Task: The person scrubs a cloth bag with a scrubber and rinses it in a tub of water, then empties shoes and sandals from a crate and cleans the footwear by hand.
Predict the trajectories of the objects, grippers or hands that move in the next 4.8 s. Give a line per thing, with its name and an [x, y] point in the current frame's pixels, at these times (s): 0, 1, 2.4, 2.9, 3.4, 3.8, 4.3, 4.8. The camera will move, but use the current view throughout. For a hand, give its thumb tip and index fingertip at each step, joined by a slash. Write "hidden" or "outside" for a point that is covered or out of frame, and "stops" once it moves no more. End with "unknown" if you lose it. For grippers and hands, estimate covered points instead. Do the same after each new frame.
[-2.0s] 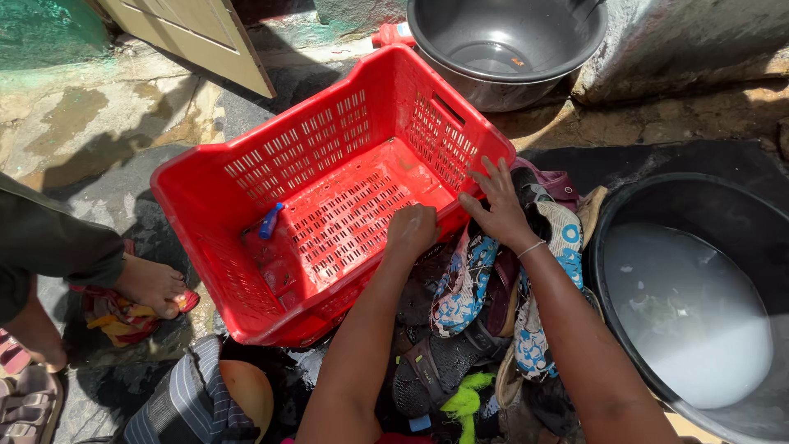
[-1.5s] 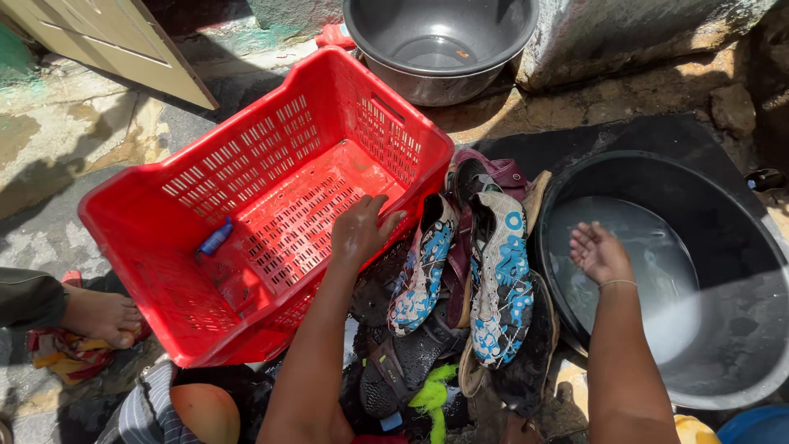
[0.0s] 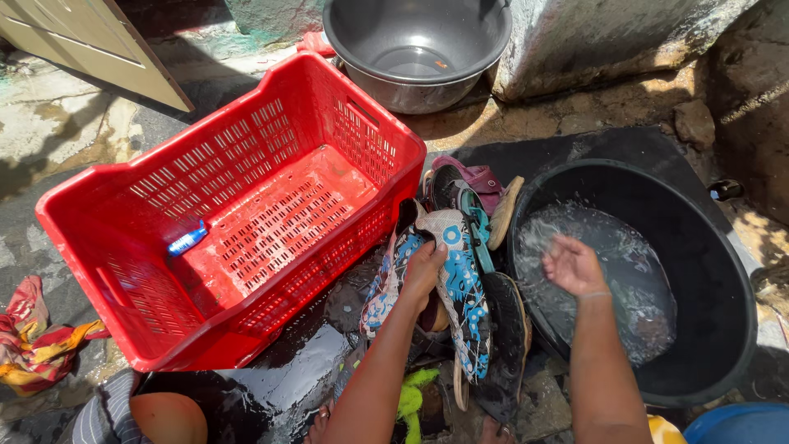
blue and white patterned cleat shoe: [459, 286] [442, 268] [474, 256] [474, 256] [474, 256] [474, 256] [474, 254] [462, 236]
left hand: [446, 245]/[454, 248] [402, 223]/[426, 218] unknown
right hand: [559, 235]/[540, 242] [541, 288]/[536, 272] [559, 263]/[564, 256] [554, 270]/[561, 262] [542, 271]/[540, 273] [537, 250]/[534, 268] [532, 273]/[531, 289] [515, 289]/[523, 310]

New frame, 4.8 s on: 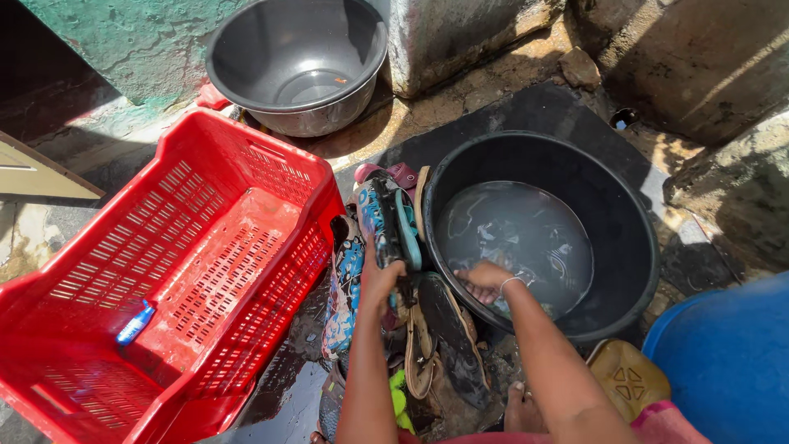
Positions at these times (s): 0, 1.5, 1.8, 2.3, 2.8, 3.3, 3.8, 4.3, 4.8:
blue and white patterned cleat shoe: [382, 241] [370, 246] [374, 239] [395, 253] [397, 253] [373, 285] [379, 283] [362, 274] [411, 239]
left hand: [404, 273]/[365, 236] [371, 269]/[363, 256] [378, 252]/[358, 240] [411, 278]/[392, 244] [410, 240]/[388, 208] [352, 244]/[354, 248] [349, 238]/[362, 252] [308, 241]/[327, 234] [352, 227]/[360, 229]
right hand: [454, 271]/[468, 287] [462, 214]/[444, 217] [461, 215]/[455, 207] [504, 221]/[490, 222] [492, 233]/[487, 230] [426, 237]/[421, 254] [353, 216]/[349, 203] [376, 223]/[356, 233] [464, 215]/[439, 235]

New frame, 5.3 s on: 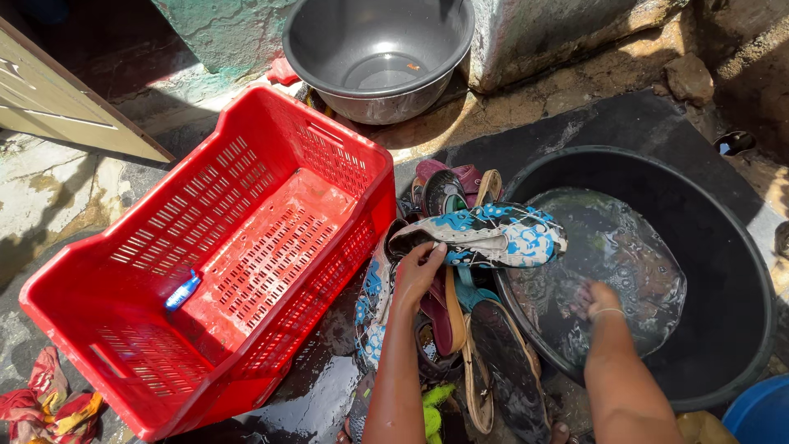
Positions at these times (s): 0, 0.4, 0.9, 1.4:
left hand: [437, 246]/[438, 250] [441, 246]/[437, 265] [456, 254]/[444, 274] [437, 253]/[447, 262]
right hand: [588, 276]/[581, 276] [622, 203]/[619, 230] [590, 220]/[576, 225] [611, 241]/[595, 243]

